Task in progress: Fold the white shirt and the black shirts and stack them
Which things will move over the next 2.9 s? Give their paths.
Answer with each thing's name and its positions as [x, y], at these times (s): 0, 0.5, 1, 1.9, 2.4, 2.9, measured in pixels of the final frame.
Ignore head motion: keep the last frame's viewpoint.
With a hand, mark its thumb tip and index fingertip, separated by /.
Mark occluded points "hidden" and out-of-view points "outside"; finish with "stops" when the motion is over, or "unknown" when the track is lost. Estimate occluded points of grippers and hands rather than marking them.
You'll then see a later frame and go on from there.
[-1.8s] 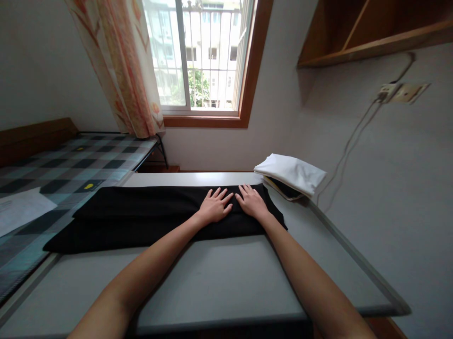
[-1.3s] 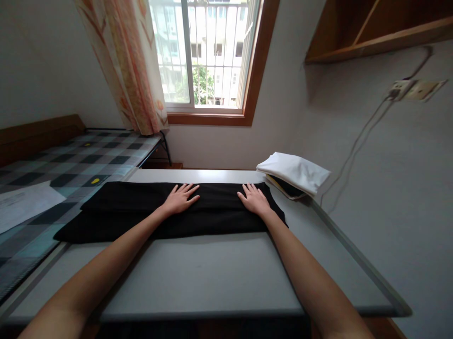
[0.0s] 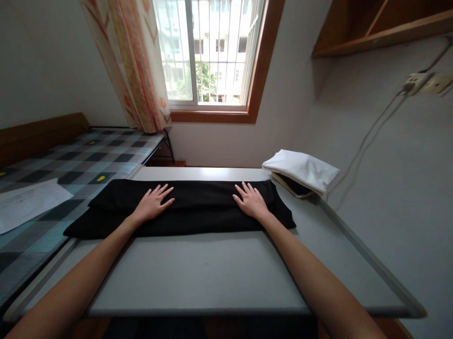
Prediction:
right hand: [233, 196]/[235, 186] [243, 193]/[245, 185] [269, 201]/[270, 198] [270, 196]/[269, 198] [241, 195]/[244, 185] [241, 195]/[245, 186]

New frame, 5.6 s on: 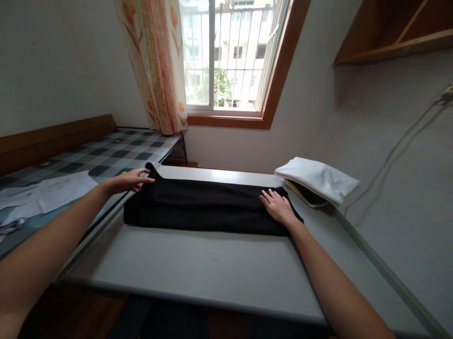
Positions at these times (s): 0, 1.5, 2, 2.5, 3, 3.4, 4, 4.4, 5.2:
right hand: [260, 197]/[262, 191] [260, 198]/[263, 192] [260, 198]/[263, 192] [244, 200]/[246, 188] [240, 204]/[241, 192] [243, 205]/[244, 193] [243, 205]/[244, 193] [244, 204]/[244, 193] [277, 197]/[280, 199]

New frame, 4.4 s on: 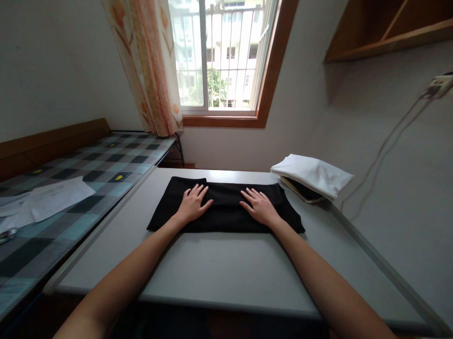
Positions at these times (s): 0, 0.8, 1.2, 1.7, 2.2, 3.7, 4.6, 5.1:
black shirt: [224, 207] [224, 207] [225, 207] [224, 207] [224, 207] [204, 206] stops
left hand: [211, 200]/[209, 188] [205, 201]/[200, 203] [206, 201]/[203, 204] [208, 198]/[207, 200] [210, 202]/[210, 199] [224, 217]/[229, 206] [218, 222]/[219, 219] [218, 221]/[218, 220]
right hand: [240, 203]/[241, 192] [273, 194]/[277, 196] [275, 194]/[290, 201] [275, 200]/[280, 198] [278, 200]/[276, 194] [228, 179]/[233, 181] [214, 182]/[219, 180] [217, 175]/[219, 177]

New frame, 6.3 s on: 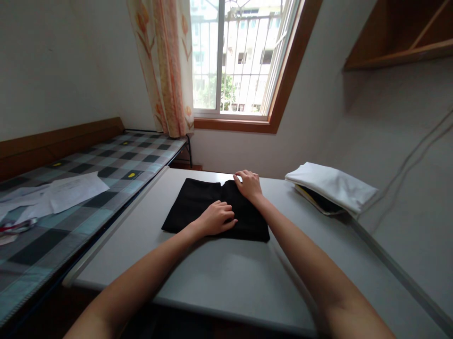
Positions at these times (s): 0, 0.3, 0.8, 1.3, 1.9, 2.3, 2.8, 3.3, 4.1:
left hand: [237, 221]/[230, 222] [232, 225]/[240, 203] [231, 225]/[239, 203] [218, 204]/[218, 188] [228, 214]/[227, 194] [229, 218]/[233, 201] [233, 233]/[236, 202] [232, 224]/[234, 202] [220, 210]/[223, 200]
right hand: [234, 176]/[235, 177] [238, 196]/[241, 188] [241, 203]/[243, 193] [236, 208]/[237, 193] [233, 213]/[232, 198] [246, 201]/[246, 191] [246, 202]/[243, 192] [237, 211]/[235, 198] unknown

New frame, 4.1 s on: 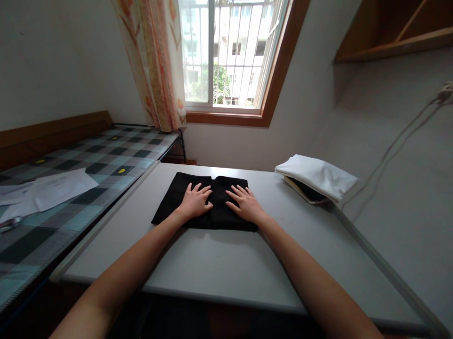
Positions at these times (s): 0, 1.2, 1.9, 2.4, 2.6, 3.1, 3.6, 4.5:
left hand: [211, 203]/[214, 193] [207, 199]/[209, 185] [193, 194]/[196, 182] [211, 194]/[207, 186] [214, 200]/[214, 189] [213, 200]/[215, 191] [185, 188]/[186, 183] [183, 191]/[172, 184]

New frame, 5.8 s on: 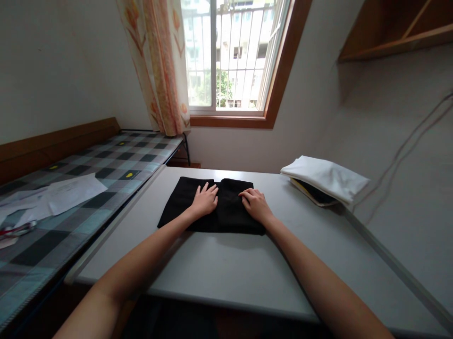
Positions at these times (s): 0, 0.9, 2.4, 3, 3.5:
left hand: [217, 199]/[219, 190] [231, 201]/[222, 193] [219, 203]/[223, 186] [236, 213]/[231, 195] [226, 203]/[224, 194]
right hand: [242, 197]/[238, 197] [250, 190]/[252, 192] [238, 200]/[236, 188] [240, 199]/[236, 189] [236, 204]/[232, 195]

